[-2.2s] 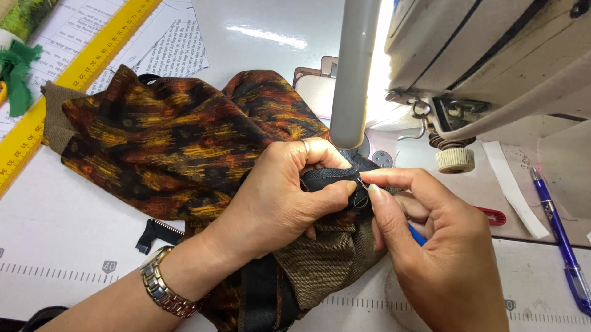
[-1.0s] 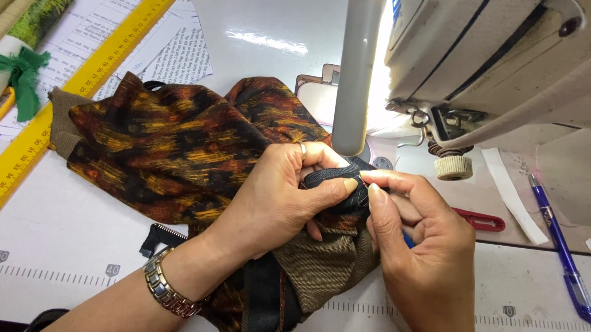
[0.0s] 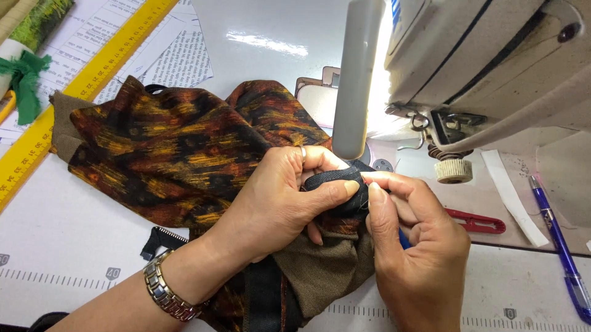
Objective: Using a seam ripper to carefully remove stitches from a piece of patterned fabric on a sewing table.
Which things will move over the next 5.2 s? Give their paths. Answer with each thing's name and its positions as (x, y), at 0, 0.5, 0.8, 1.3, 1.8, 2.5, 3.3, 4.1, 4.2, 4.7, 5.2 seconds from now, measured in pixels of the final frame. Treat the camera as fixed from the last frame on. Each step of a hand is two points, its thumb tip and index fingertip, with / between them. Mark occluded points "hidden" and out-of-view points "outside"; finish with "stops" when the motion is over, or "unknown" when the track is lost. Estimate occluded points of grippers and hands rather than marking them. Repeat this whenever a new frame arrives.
blue seam ripper: (400, 233) (401, 234) (401, 233) (401, 234) (400, 233) (403, 234) (400, 205) (410, 227) (411, 230) (417, 244) (413, 239)
left hand: (356, 185)/(356, 193) (358, 184)/(358, 189) (356, 185)/(354, 192) (356, 185)/(354, 192) (355, 186)/(354, 192) (358, 185)/(356, 192) (359, 197)/(365, 195) (339, 178)/(367, 182) (340, 182)/(366, 189) (348, 197)/(339, 221) (347, 196)/(341, 212)
right hand: (376, 193)/(367, 182) (373, 199)/(367, 181) (373, 198)/(364, 182) (376, 196)/(367, 180) (372, 197)/(364, 183) (383, 191)/(374, 178) (373, 188)/(376, 199) (436, 195)/(402, 218) (422, 197)/(375, 184) (383, 216)/(380, 205) (376, 211)/(379, 202)

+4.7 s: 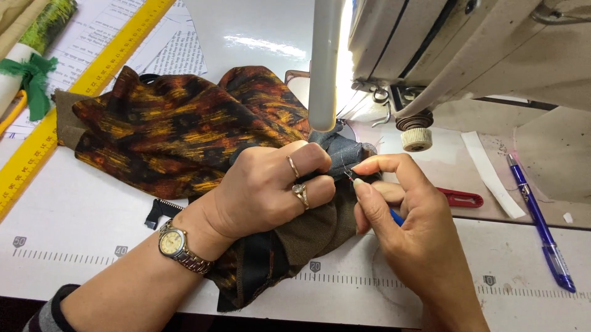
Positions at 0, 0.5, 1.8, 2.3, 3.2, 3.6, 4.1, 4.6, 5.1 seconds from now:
blue seam ripper: (390, 211) (386, 208) (357, 171) (429, 183) (386, 197) (428, 198) (404, 178) (391, 180) (384, 198)
left hand: (323, 168)/(317, 191) (322, 166)/(318, 182) (321, 164)/(314, 184) (324, 171)/(321, 195) (334, 177)/(324, 199) (329, 171)/(326, 192) (334, 164)/(302, 178) (332, 152)/(314, 174) (322, 147)/(313, 173)
right hand: (358, 188)/(357, 179) (353, 184)/(357, 177) (361, 173)/(355, 165) (406, 165)/(399, 171) (360, 180)/(358, 179) (391, 191)/(393, 180) (372, 165)/(381, 203) (362, 171)/(361, 157) (355, 175)/(344, 162)

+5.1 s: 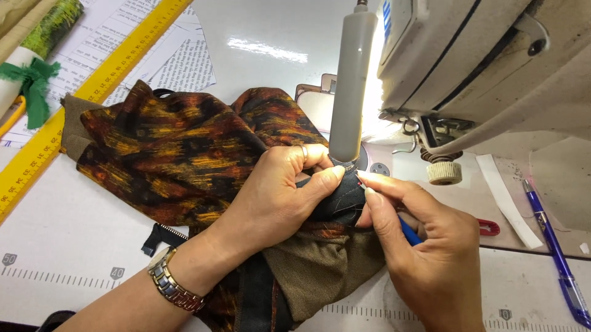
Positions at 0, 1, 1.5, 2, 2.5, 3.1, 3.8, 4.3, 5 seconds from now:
left hand: (339, 168)/(328, 195) (342, 170)/(327, 195) (336, 165)/(305, 190) (354, 171)/(329, 194) (347, 173)/(326, 193) (346, 175)/(325, 192) (350, 174)/(325, 197) (346, 173)/(322, 195) (348, 173)/(319, 195)

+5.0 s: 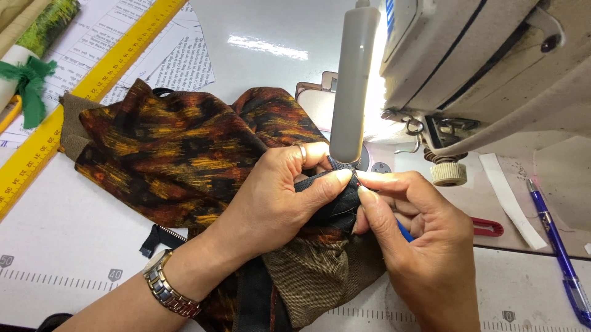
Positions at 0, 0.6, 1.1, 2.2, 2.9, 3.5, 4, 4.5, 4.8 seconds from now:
left hand: (348, 174)/(319, 196) (350, 174)/(330, 203) (348, 175)/(329, 200) (348, 175)/(338, 207) (349, 177)/(333, 207) (350, 178)/(332, 203) (349, 177)/(348, 204) (347, 176)/(340, 210) (350, 176)/(341, 214)
right hand: (366, 195)/(357, 185) (361, 197)/(359, 190) (368, 201)/(361, 191) (363, 202)/(358, 195) (363, 206)/(357, 197) (366, 209)/(356, 196) (362, 205)/(355, 199) stops

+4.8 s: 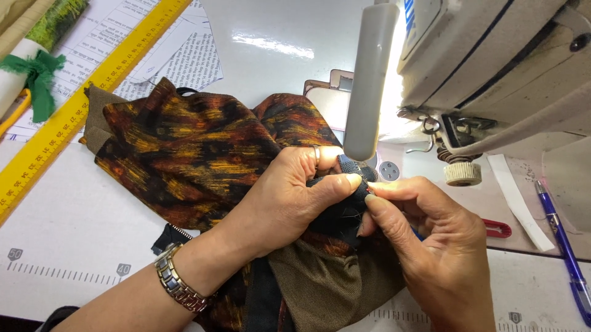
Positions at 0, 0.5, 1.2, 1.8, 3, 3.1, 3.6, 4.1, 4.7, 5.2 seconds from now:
orange and black patterned garment: (251, 179) (250, 178) (251, 178) (250, 178) (245, 177) (244, 172) (235, 150) (225, 151) stops
blue seam ripper: (416, 233) (415, 232) (416, 234) (416, 234) (377, 213) (370, 205) (354, 170) (345, 160) (350, 164) (346, 166)
left hand: (362, 174)/(353, 212) (360, 176)/(338, 206) (363, 177)/(349, 209) (362, 178)/(358, 209) (353, 170)/(331, 189) (346, 161)/(322, 182) (332, 151)/(308, 170) (326, 148)/(337, 156) (331, 158)/(329, 150) (315, 147)/(316, 169)
right hand: (371, 203)/(367, 197) (373, 207)/(367, 198) (374, 206)/(369, 198) (374, 205)/(367, 199) (366, 165)/(375, 187) (360, 160)/(369, 181) (350, 143)/(359, 169) (351, 164)/(341, 164) (355, 173)/(360, 198) (357, 176)/(341, 157)

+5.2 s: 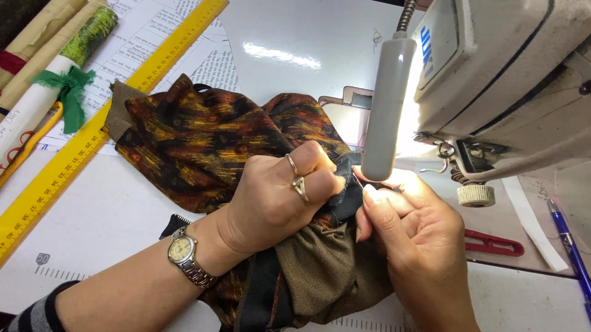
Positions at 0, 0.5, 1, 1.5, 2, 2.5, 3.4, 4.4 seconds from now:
blue seam ripper: (359, 183) (355, 187) (353, 189) (353, 187) (352, 188) (384, 232) (353, 189) hidden
left hand: (330, 164)/(331, 185) (331, 172)/(332, 190) (338, 183)/(330, 196) (338, 180)/(330, 186) (337, 187)/(337, 192) (336, 185)/(341, 190) (332, 182)/(336, 190) (336, 184)/(337, 194)
right hand: (370, 192)/(354, 173) (364, 198)/(352, 177) (361, 198)/(351, 183) (356, 195)/(349, 171) (355, 196)/(347, 175) (359, 200)/(350, 177) (358, 201)/(347, 174) (372, 190)/(360, 195)

